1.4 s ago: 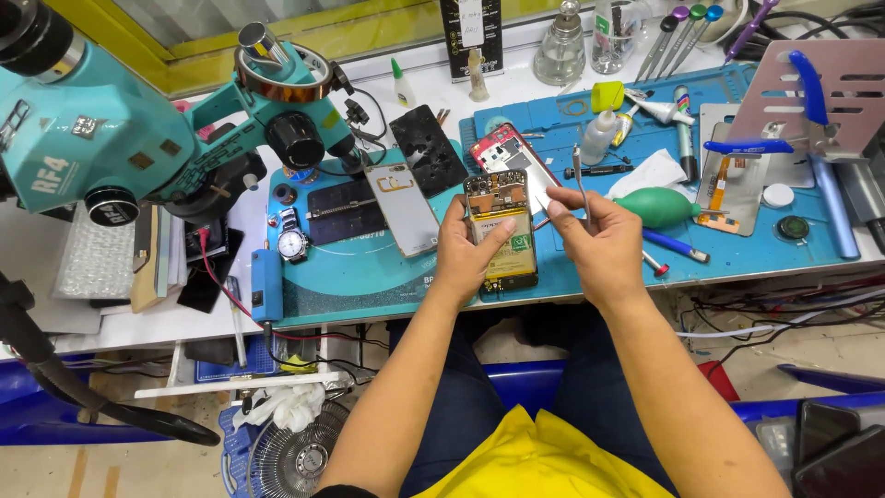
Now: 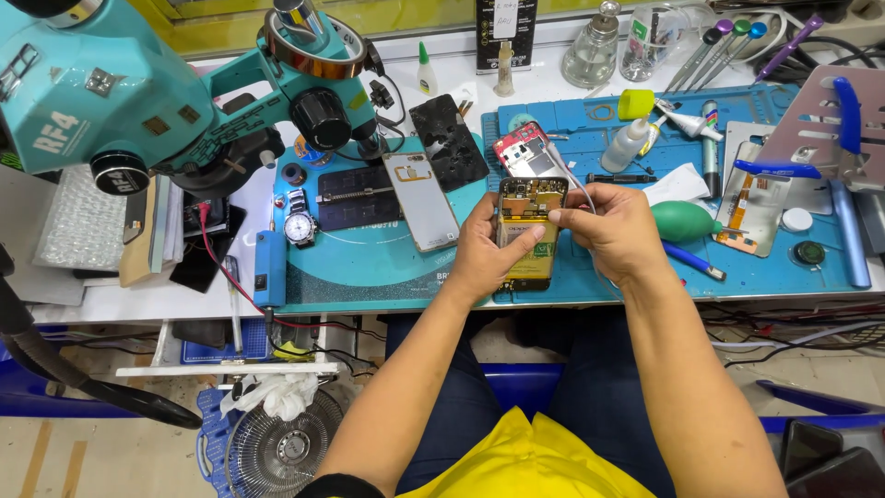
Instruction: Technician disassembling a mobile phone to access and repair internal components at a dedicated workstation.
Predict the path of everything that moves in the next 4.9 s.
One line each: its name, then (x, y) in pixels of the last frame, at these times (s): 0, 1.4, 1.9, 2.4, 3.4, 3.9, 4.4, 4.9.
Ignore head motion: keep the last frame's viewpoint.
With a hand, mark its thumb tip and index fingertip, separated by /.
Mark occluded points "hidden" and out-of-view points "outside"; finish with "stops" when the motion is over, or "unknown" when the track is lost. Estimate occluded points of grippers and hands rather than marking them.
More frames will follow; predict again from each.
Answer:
opened phone with exposed battery: (530, 232) (513, 226) (501, 222) (515, 226) (496, 215) (515, 220) (512, 224) (531, 218)
white charging cable: (774, 343) (757, 378) (744, 396) (740, 388) (595, 351) (718, 423) (707, 418) (781, 421)
metal tweezers: (577, 184) (597, 245) stops
left hand: (548, 228)/(529, 205) (477, 191)/(492, 183) (477, 197)/(497, 161) (500, 204)/(518, 170) (464, 185)/(486, 166) (468, 194)/(521, 162) (460, 199)/(519, 166) (475, 208)/(525, 177)
right hand: (550, 215)/(559, 204) (601, 293)/(602, 293) (595, 286)/(591, 295) (600, 284)/(591, 304) (624, 409)/(617, 339) unknown

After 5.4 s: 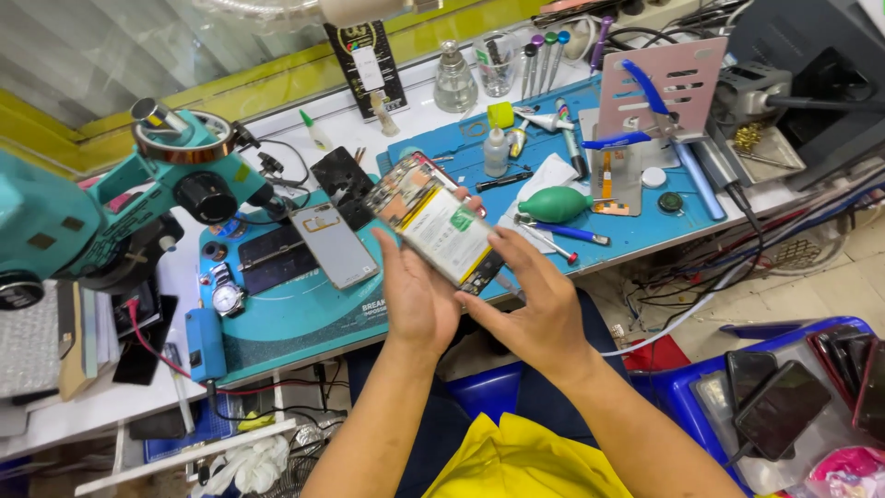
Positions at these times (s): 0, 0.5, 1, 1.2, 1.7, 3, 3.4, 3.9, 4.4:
opened phone with exposed battery: (437, 224) (449, 220) (415, 221) (414, 227) (408, 232) (431, 242) (431, 223) (421, 218) (433, 232)
white charging cable: (650, 339) (632, 328) (636, 330) (622, 331) (595, 333) (586, 341) (591, 335) (583, 349) (532, 373)
left hand: (380, 228)/(438, 189) (461, 232)/(465, 214) (426, 225)/(422, 213) (420, 227)/(419, 216) (410, 231)/(409, 219) (436, 237)/(438, 230) (468, 270)/(440, 230) (453, 251)/(426, 217) (453, 267)/(434, 232)
right hand: (460, 293)/(491, 234) (473, 288)/(507, 230) (472, 286)/(485, 272) (458, 279)/(465, 273) (449, 279)/(454, 273) (477, 290)/(474, 294) (478, 267)/(475, 274) (464, 389)/(458, 381) (523, 280)/(519, 263)

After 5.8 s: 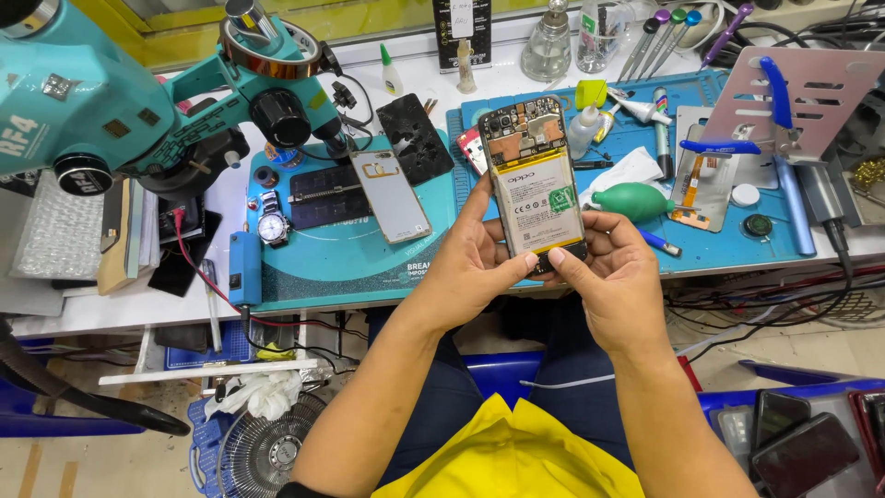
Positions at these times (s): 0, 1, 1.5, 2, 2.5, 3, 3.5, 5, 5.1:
left hand: (536, 255)/(506, 162) (535, 260)/(505, 157) (535, 259)/(507, 161) (538, 259)/(505, 161) (537, 259)/(506, 163) (541, 264)/(506, 168) (548, 265)/(516, 165) stops

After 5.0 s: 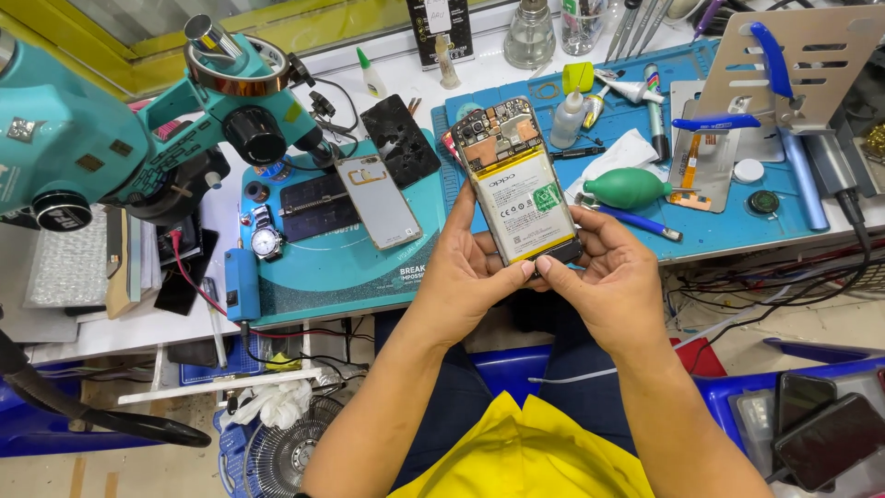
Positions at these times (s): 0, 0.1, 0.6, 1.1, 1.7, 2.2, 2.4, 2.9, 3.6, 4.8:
opened phone with exposed battery: (514, 185) (515, 186) (521, 186) (515, 185) (515, 187) (516, 187) (516, 189) (539, 221) (534, 235) (512, 268)
left hand: (532, 266)/(478, 170) (532, 267)/(478, 171) (535, 274)/(485, 173) (526, 274)/(478, 174) (524, 264)/(478, 170) (528, 263)/(478, 169) (528, 264)/(480, 169) (530, 296)/(503, 189) (510, 302)/(511, 205) (520, 246)/(508, 229)
right hand: (542, 261)/(563, 210) (543, 261)/(565, 210) (548, 258)/(562, 211) (542, 258)/(562, 210) (536, 260)/(565, 211) (535, 259)/(564, 211) (537, 259)/(563, 210) (577, 221)/(592, 172) (562, 217)/(582, 200) (546, 228)/(549, 220)

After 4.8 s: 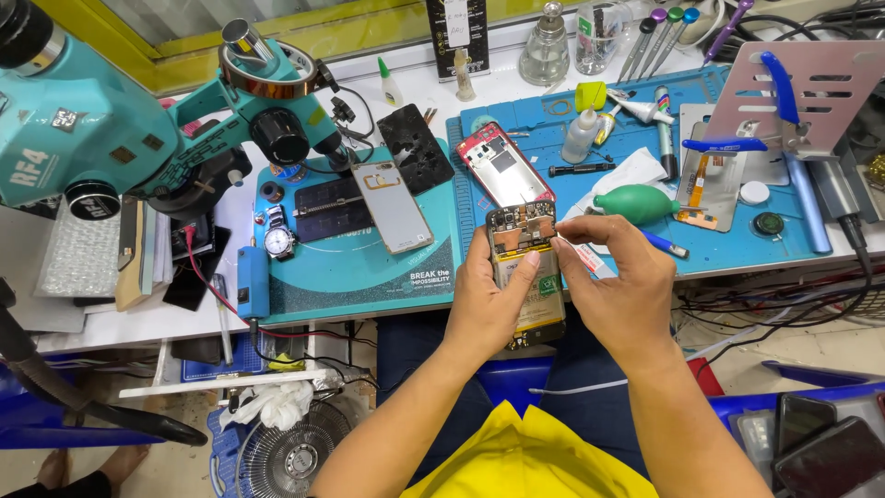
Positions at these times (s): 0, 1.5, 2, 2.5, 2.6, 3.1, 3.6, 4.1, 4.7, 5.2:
opened phone with exposed battery: (527, 273) (518, 271) (521, 272) (520, 273) (521, 272) (519, 273) (525, 270) (524, 285) (438, 286) (447, 264)
left hand: (535, 251)/(523, 235) (527, 234)/(518, 231) (556, 259)/(523, 228) (556, 263)/(526, 228) (555, 259)/(528, 227) (543, 251)/(520, 227) (544, 258)/(521, 227) (548, 286)/(531, 239) (444, 281)/(418, 250) (449, 261)/(415, 223)
right hand: (561, 235)/(565, 227) (567, 240)/(605, 209) (567, 245)/(598, 217) (559, 246)/(579, 219) (560, 246)/(577, 221) (559, 250)/(568, 217) (561, 249)/(578, 211) (556, 271)/(576, 196) (558, 230)/(553, 214) (553, 231)/(546, 226)

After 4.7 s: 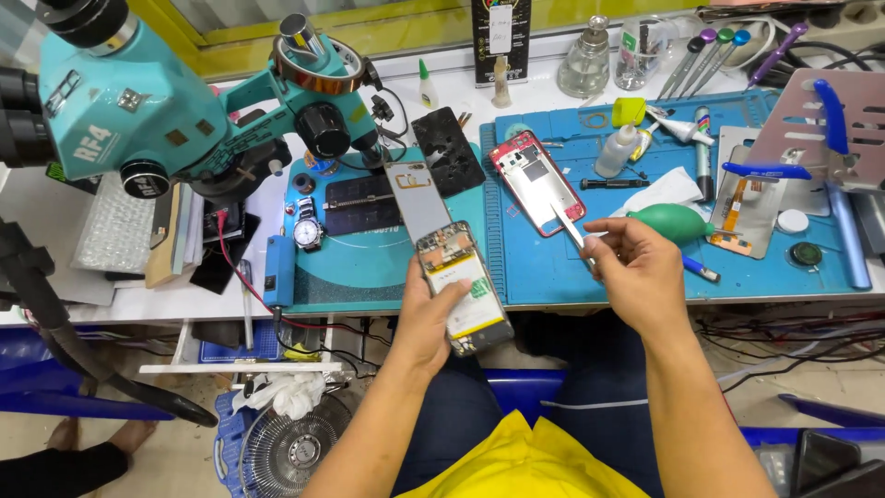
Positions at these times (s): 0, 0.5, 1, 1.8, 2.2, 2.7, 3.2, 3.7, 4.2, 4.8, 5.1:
opened phone with exposed battery: (463, 288) (475, 267) (471, 269) (475, 266) (478, 255) (487, 221) (490, 215) (492, 219) (539, 259) (537, 265) (540, 268)
red phone back frame: (536, 184) (536, 184) (536, 184) (539, 182) (549, 166) (507, 201) (491, 209) (494, 213) (542, 236) (539, 249) (543, 250)
metal tweezers: (571, 230) (564, 227) (561, 221) (595, 212) stops
left hand: (470, 284)/(445, 250) (478, 264)/(446, 224) (473, 268)/(441, 228) (471, 260)/(449, 225) (466, 248)/(454, 221) (435, 214)/(473, 193) (445, 209)/(469, 191) (450, 209)/(472, 197) (511, 246)/(531, 239) (498, 249)/(517, 208) (515, 240)/(528, 232)
right hand: (591, 242)/(586, 225) (585, 243)/(579, 236) (569, 244)/(571, 226) (553, 231)/(554, 234) (605, 197)/(594, 206) (585, 226)/(575, 233) (565, 236)/(560, 239) (557, 239)/(537, 257) (585, 217)/(576, 204) (580, 236)/(578, 241) (578, 238)/(577, 244)

